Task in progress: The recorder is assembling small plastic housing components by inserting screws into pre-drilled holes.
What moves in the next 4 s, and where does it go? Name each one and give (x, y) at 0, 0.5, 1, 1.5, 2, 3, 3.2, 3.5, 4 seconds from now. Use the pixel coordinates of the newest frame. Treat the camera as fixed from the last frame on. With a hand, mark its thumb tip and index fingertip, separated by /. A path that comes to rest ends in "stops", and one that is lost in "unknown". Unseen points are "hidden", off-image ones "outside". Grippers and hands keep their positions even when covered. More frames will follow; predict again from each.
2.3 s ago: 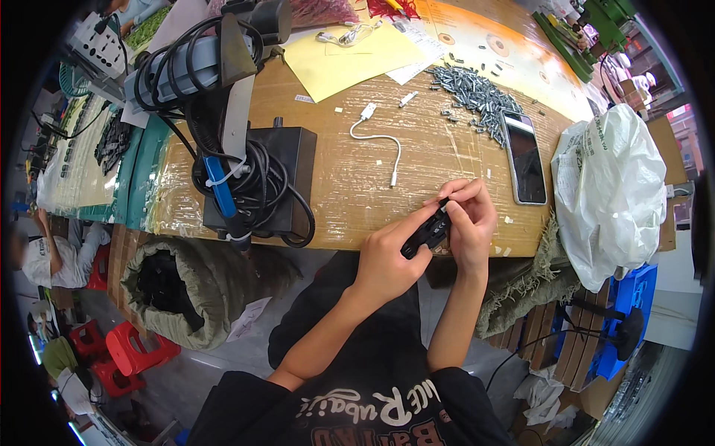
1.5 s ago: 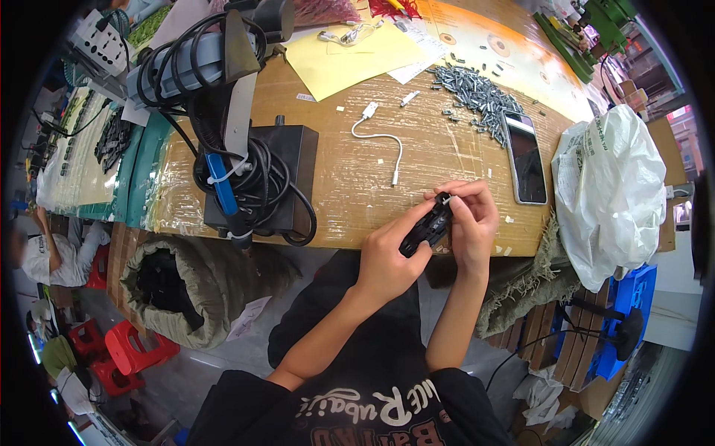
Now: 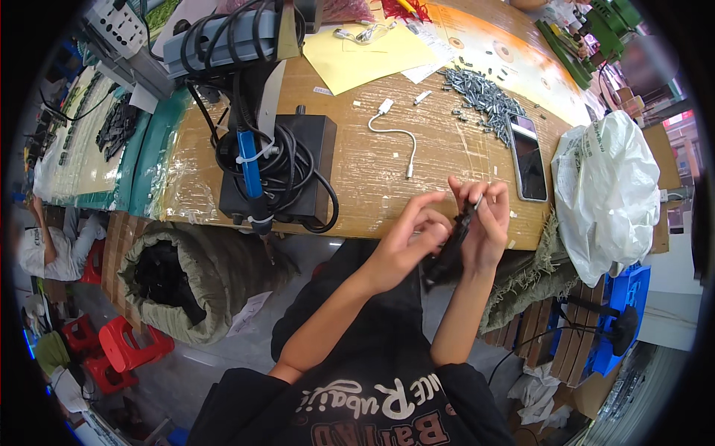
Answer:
black plastic housing: (449, 248) (354, 307) (304, 305) (296, 304) stops
small metal screw: (477, 203) (378, 243) (304, 271) (291, 262) (291, 257) (289, 253) (289, 253) (288, 252) (292, 257)
left hand: (448, 239)/(445, 195) (342, 314)/(370, 298) (308, 300)/(303, 282) (298, 293)/(290, 280) (296, 290)/(288, 275) (294, 285)/(284, 272) (294, 285)/(284, 272) (294, 284)/(285, 271) (297, 290)/(287, 274)
right hand: (481, 200)/(487, 197) (373, 290)/(375, 287) (328, 306)/(324, 292) (316, 311)/(312, 298) stops

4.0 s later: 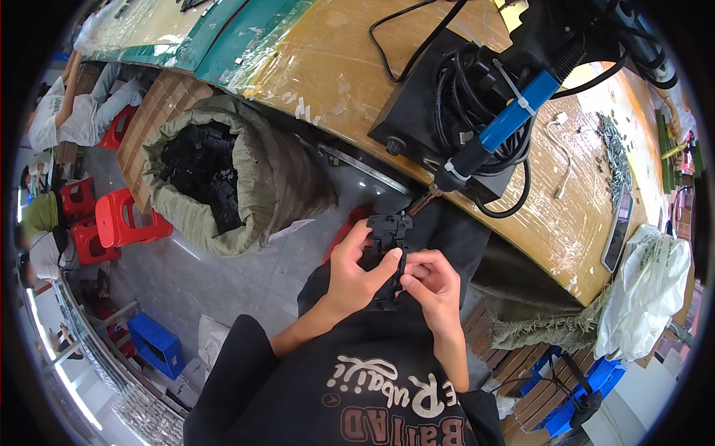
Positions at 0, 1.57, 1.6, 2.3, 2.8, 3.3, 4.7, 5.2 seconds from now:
black plastic housing: (385, 261) (410, 272) (410, 272) (381, 265) (384, 266) (382, 259) hidden hidden
small metal screw: (403, 213) (433, 233) (431, 230) (390, 209) (395, 210) (393, 203) hidden hidden
left hand: (396, 254)/(391, 230) (423, 264)/(425, 243) (425, 264)/(427, 243) (390, 247)/(386, 227) (396, 250)/(391, 227) (395, 243)/(389, 224) (232, 178)/(220, 169) (221, 174)/(213, 175)
right hand: (404, 278)/(406, 260) (422, 286)/(426, 273) (424, 286)/(428, 273) (396, 285)/(401, 260) (400, 288)/(405, 261) (398, 279)/(402, 253) (537, 325)/(539, 327) (548, 326)/(556, 329)

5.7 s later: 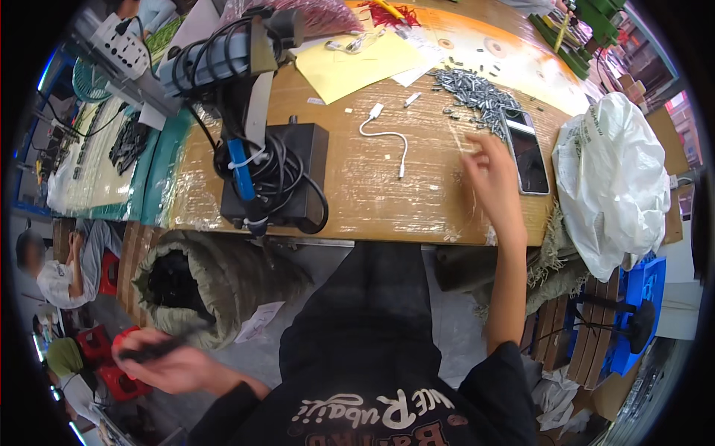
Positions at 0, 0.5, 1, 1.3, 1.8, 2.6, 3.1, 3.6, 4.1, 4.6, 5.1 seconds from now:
black plastic housing: (162, 345) (414, 203) (425, 198) (428, 199) (432, 198) (431, 201) (432, 203) (434, 207) stops
left hand: (127, 361)/(126, 338) (430, 208)/(393, 157) (434, 209)/(412, 174) (434, 209)/(417, 184) (435, 208)/(422, 175) (435, 212)/(422, 178) (435, 217)/(422, 186) (435, 219)/(425, 187) (437, 218)/(426, 182) (438, 221)/(428, 190) (439, 222)/(432, 189)
right hand: (468, 158)/(470, 139) (467, 134)/(464, 127) (443, 166)/(443, 154) (437, 174)/(440, 165) (437, 175)/(443, 167) (438, 177)/(444, 170) (442, 176)/(444, 169) (444, 181)/(448, 174) (444, 184)/(447, 176) (441, 184)/(445, 178) (442, 188)/(441, 182)

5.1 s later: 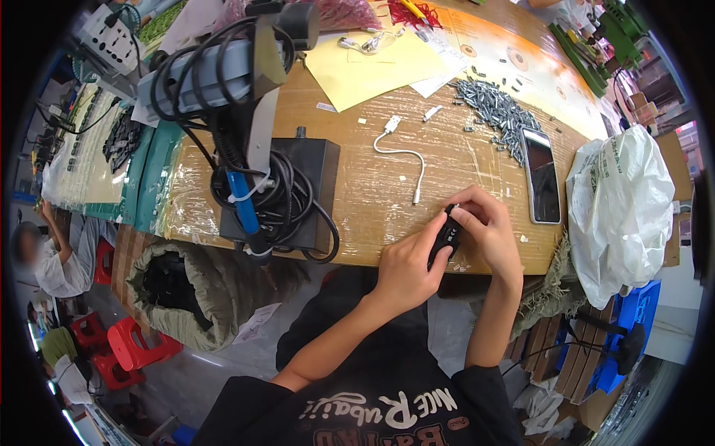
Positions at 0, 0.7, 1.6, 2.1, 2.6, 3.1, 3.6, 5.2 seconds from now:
black plastic housing: (446, 236) (469, 256) (348, 325) (304, 326) (301, 326) (304, 324) (300, 324) (296, 319)
small metal screw: hidden (489, 235) (347, 273) (290, 285) (289, 282) (292, 278) (288, 282) (285, 277)
left hand: (446, 250)/(442, 215) (448, 254)/(455, 233) (356, 312)/(348, 294) (304, 310)/(292, 297) (301, 310)/(289, 293) unknown
right hand: (453, 214)/(451, 207) (493, 236)/(485, 229) (366, 308)/(362, 297) (309, 332)/(314, 324) (307, 332)/(313, 320) stops

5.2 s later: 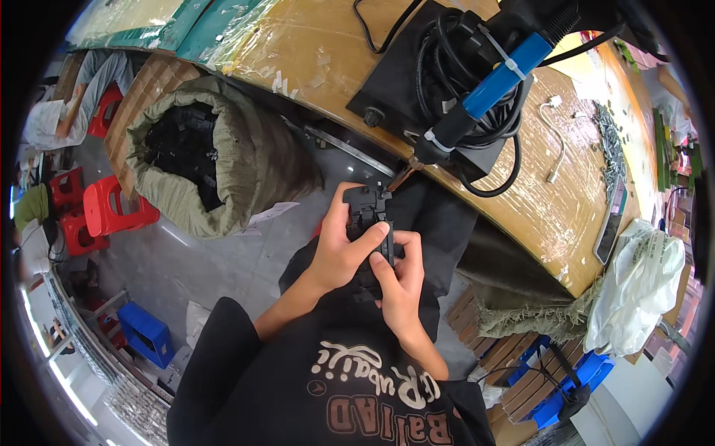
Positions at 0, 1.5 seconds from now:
black plastic housing: (371, 241) (395, 256)
small metal screw: (379, 184) (402, 205)
left hand: (383, 226)/(373, 200) (407, 245)/(402, 219)
right hand: (375, 255)/(385, 242) (400, 265)/(406, 254)

